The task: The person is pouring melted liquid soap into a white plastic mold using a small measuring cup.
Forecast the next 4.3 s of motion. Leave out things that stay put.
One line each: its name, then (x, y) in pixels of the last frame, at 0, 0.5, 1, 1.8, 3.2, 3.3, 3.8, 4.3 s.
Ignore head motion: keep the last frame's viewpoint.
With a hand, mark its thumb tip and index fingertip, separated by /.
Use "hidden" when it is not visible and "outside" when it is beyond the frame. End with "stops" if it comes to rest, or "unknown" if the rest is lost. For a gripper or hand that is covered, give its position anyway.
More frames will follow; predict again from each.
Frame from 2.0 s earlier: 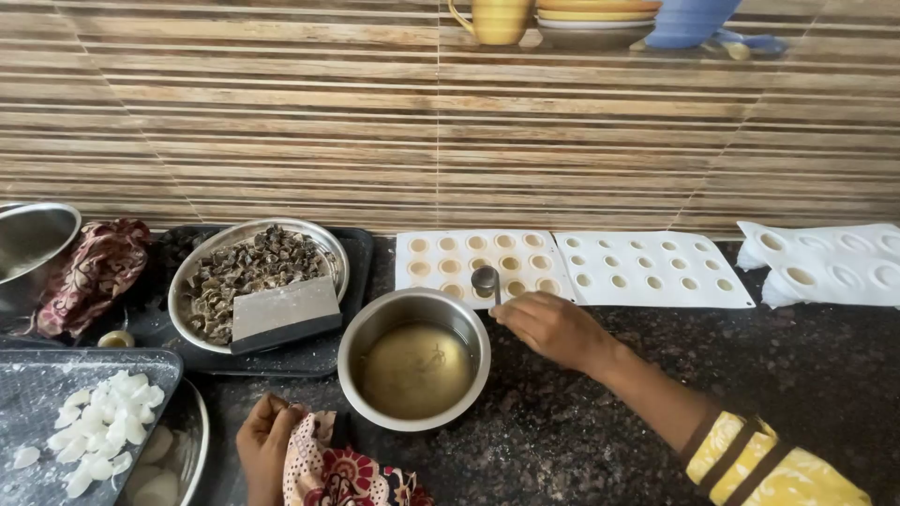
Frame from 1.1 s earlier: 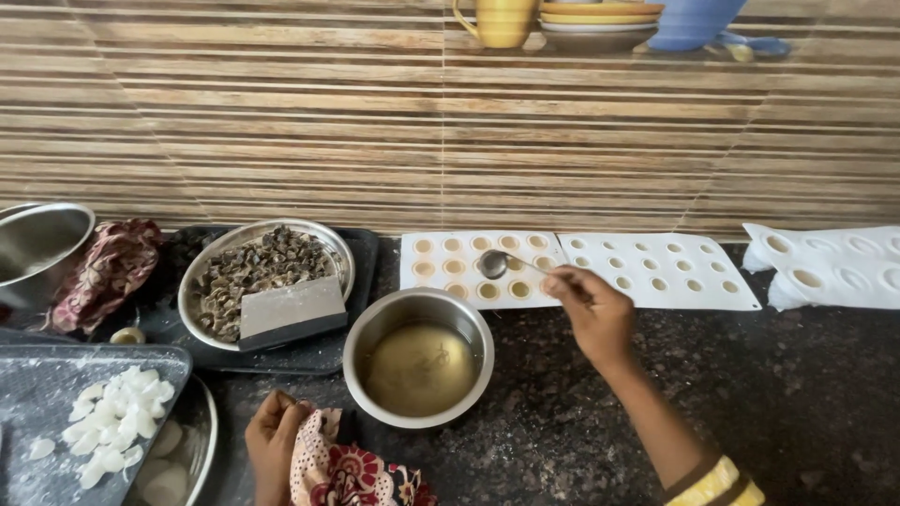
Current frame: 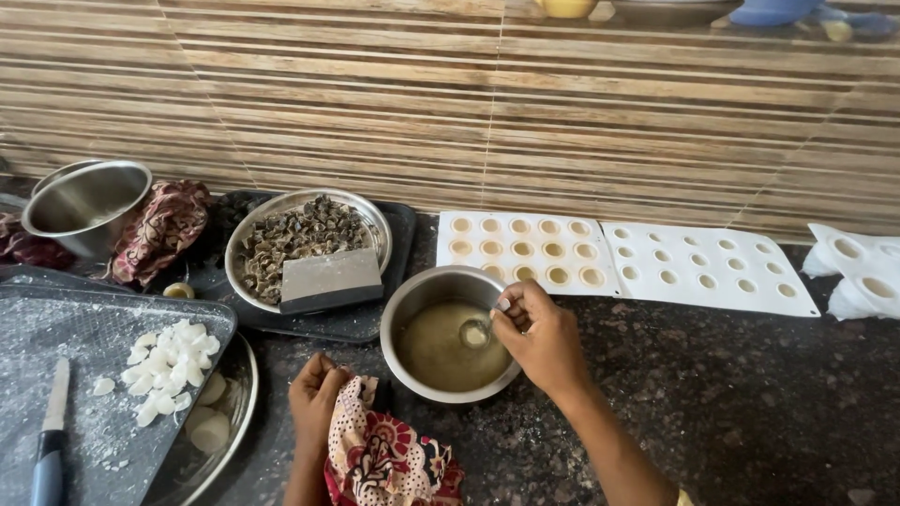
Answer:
small steel measuring ladle: (482, 325) (483, 329) (484, 313) (486, 302) (501, 250) (515, 238) (541, 218) (529, 217)
red and cream patterned cloth: (385, 450) (386, 447) (386, 448) (390, 432) (394, 398) (395, 394) (392, 385) (392, 386)
left hand: (340, 369)/(338, 380) (340, 368)/(338, 381) (341, 368)/(337, 382) (343, 349)/(341, 366) (361, 324)/(359, 338) (362, 324)/(359, 338) (369, 331)/(368, 342) (369, 328)/(369, 339)
right hand: (496, 313)/(500, 305) (491, 312)/(497, 299) (487, 305)/(489, 291) (503, 275)/(502, 259) (532, 204)/(530, 195) (545, 190)/(544, 183) (550, 193)/(553, 190) (527, 206)/(530, 197)

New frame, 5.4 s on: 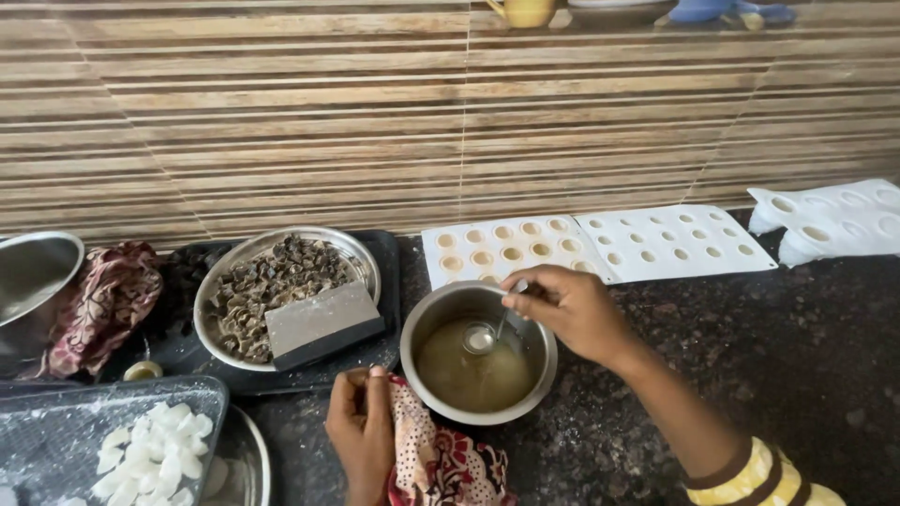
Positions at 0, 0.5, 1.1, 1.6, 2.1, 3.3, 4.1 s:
small steel measuring ladle: (491, 326) (486, 330) (494, 314) (527, 222) (525, 213) (512, 219) (493, 212)
red and cream patterned cloth: (439, 454) (448, 456) (440, 454) (428, 430) (419, 423) (422, 432) (422, 433)
right hand: (513, 302)/(506, 292) (496, 329)/(488, 312) (526, 268)/(518, 261) (547, 175)/(546, 171) (536, 178)/(536, 174) (503, 200)/(505, 191) (477, 213)/(480, 209)

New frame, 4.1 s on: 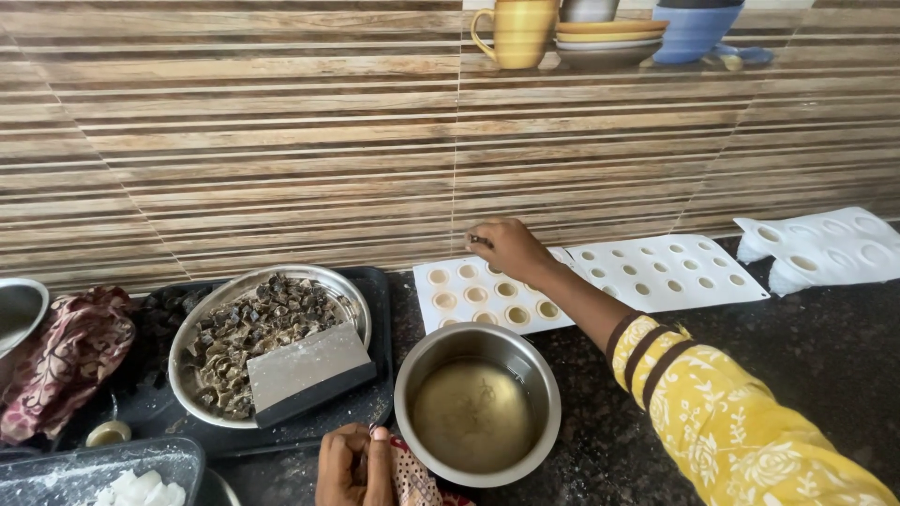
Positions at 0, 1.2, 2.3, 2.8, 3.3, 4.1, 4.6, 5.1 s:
small steel measuring ladle: (484, 245) (511, 320) (522, 388) (572, 304) (603, 263) (585, 275) (578, 289) (587, 284)
red and cream patterned cloth: (416, 484) outside outside outside (387, 501) (375, 488) (382, 488) (396, 485)
left hand: (379, 431)/(376, 448) (382, 422)/(376, 431) outside outside unknown
right hand: (468, 246)/(470, 241) (551, 304)/(551, 290) (536, 352)/(527, 337) (594, 261)/(583, 249) (611, 240)/(608, 230) (581, 271)/(578, 256) (560, 334)/(553, 325) (576, 328)/(573, 323)

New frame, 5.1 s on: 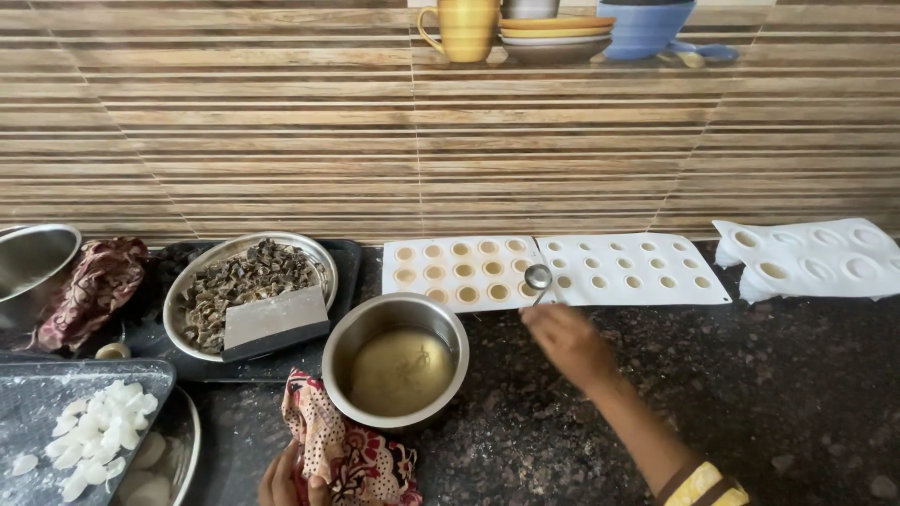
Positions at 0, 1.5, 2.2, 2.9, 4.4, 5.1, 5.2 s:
small steel measuring ladle: (539, 284) (408, 359) (424, 343) (465, 284) (531, 275) (517, 287) (513, 291)
red and cream patterned cloth: (345, 448) (344, 474) (346, 474) (353, 456) stops
left hand: (309, 469)/(286, 450) (324, 477)/(306, 445) stops
right hand: (523, 325)/(520, 320) (423, 354)/(420, 338) (434, 313)/(432, 301) (487, 244)/(484, 238) (521, 268)/(524, 254) (508, 294)/(506, 282) (506, 296)/(504, 286)

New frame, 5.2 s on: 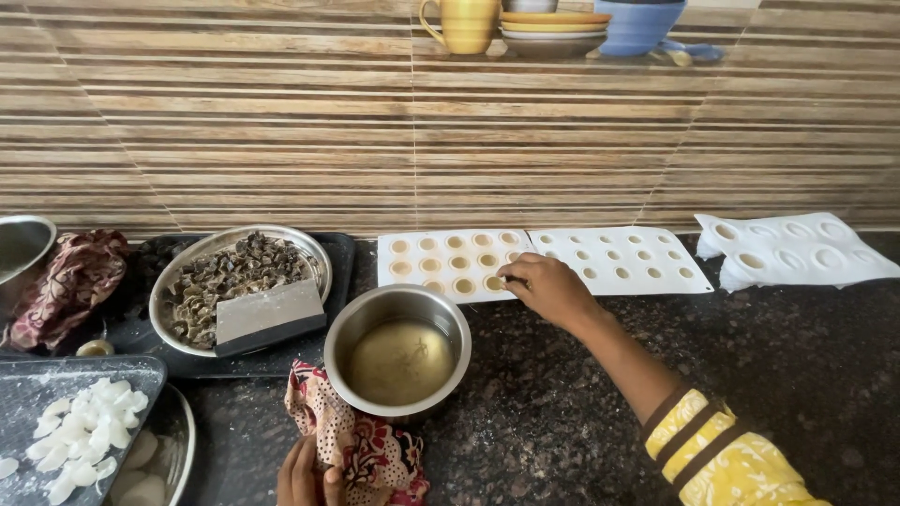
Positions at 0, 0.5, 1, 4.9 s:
small steel measuring ladle: (512, 280) (538, 256) (425, 335) (516, 234)
right hand: (505, 284)/(503, 275) (563, 227)/(562, 219) (449, 305)/(444, 296) (556, 213)/(556, 199)

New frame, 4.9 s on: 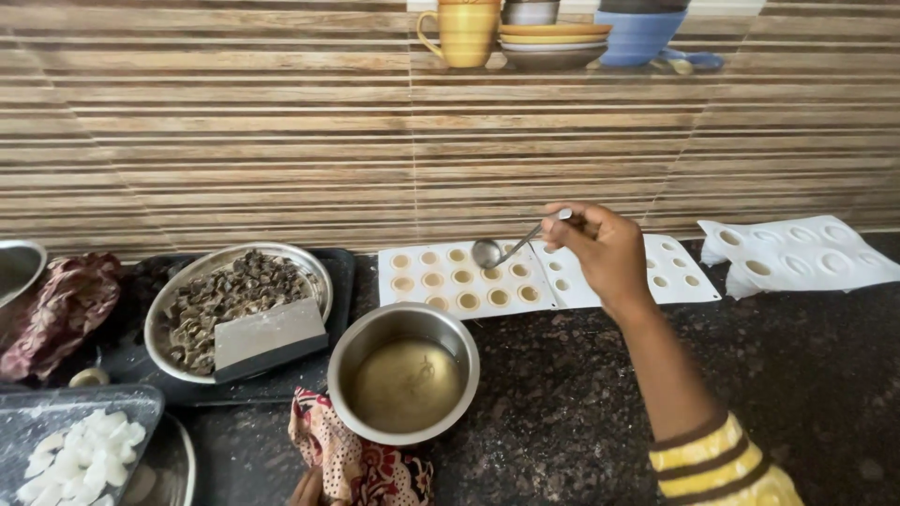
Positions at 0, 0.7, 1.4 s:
small steel measuring ladle: (509, 249) (418, 353) (417, 358)
right hand: (550, 227)/(549, 212) (425, 351)/(422, 330) (431, 347)/(431, 329)

